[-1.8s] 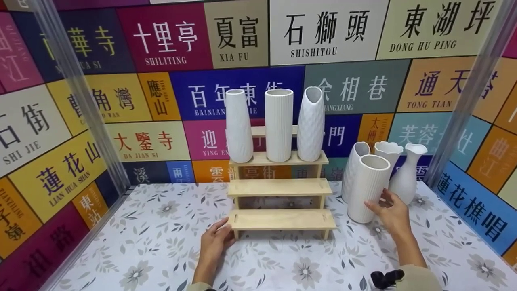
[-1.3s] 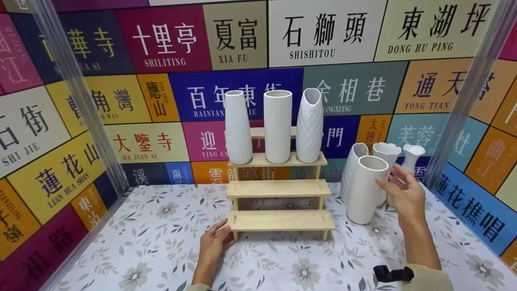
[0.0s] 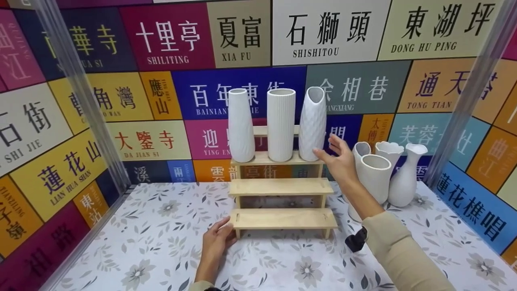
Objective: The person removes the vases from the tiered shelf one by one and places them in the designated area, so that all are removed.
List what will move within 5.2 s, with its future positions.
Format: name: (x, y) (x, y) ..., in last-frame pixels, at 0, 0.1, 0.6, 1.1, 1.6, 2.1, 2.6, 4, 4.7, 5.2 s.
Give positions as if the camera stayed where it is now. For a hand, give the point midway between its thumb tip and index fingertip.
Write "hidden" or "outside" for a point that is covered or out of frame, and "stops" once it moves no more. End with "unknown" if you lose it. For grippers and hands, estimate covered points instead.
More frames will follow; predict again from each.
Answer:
white diamond-textured vase with slanted mouth: (313, 124) (313, 124) (313, 124) (313, 124) (313, 124) (319, 125) (337, 131) (423, 153) (425, 171) (409, 188)
right hand: (328, 138) (327, 137) (326, 131) (323, 128) (319, 128) (324, 129) (341, 137) (423, 160) (430, 177) (412, 191)

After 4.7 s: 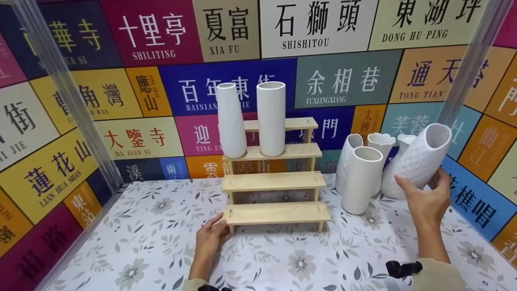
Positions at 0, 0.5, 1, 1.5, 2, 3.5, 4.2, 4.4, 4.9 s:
white diamond-textured vase with slanted mouth: (416, 162) (401, 179) (393, 184) (390, 182) (388, 180) (371, 181) stops
right hand: (422, 167) (405, 182) (395, 187) (397, 186) (398, 188) (392, 158) (338, 141) (311, 135) (287, 121)

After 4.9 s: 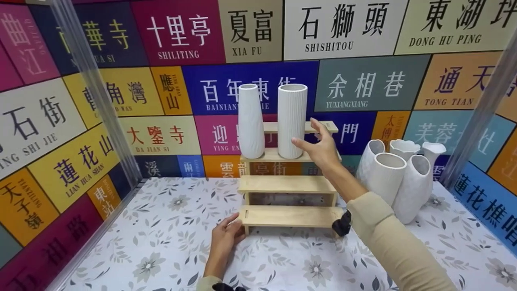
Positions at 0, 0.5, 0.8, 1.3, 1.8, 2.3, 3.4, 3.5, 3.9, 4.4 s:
white ribbed cylindrical vase: (292, 121) (292, 121) (292, 121) (292, 121) (293, 121) (315, 127) (371, 172) (377, 171) (408, 166) (464, 167)
right hand: (307, 124) (305, 115) (302, 117) (298, 120) (299, 119) (321, 127) (376, 173) (383, 171) (415, 167) (465, 169)

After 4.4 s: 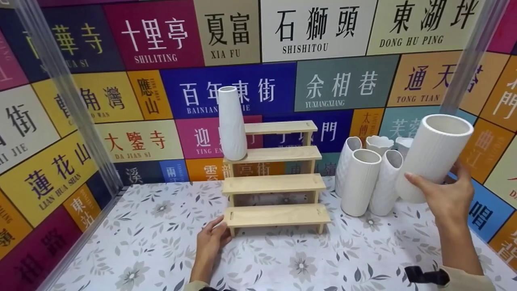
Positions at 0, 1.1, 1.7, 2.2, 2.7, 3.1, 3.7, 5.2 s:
white ribbed cylindrical vase: (432, 158) (431, 189) (423, 192) (422, 192) (419, 187) (418, 185) stops
right hand: (433, 160) (433, 187) (429, 190) (435, 191) (430, 189) (430, 189) (428, 192) (382, 156)

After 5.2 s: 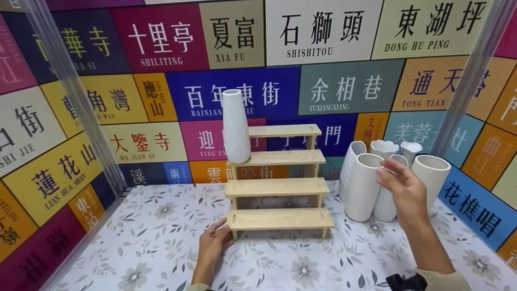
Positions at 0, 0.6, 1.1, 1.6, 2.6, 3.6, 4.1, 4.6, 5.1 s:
white tapered narrow-mouthed vase: (236, 126) (236, 126) (236, 126) (236, 126) (235, 126) (246, 125) (264, 145) (289, 170) (315, 184)
right hand: (386, 161) (321, 165) (286, 158) (264, 141) (248, 127) (252, 127) (270, 148) (294, 174) (321, 188)

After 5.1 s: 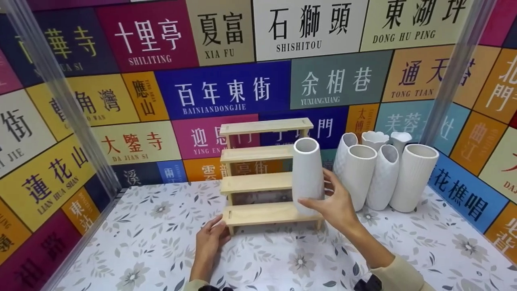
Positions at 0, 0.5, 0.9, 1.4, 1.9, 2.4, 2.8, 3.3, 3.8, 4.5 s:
white tapered narrow-mouthed vase: (308, 177) (330, 177) (355, 175) (368, 184) (365, 193) stops
right hand: (314, 180) (337, 180) (360, 178) (373, 184) (372, 193) (373, 196) (376, 195) (388, 191) (382, 199) (380, 198)

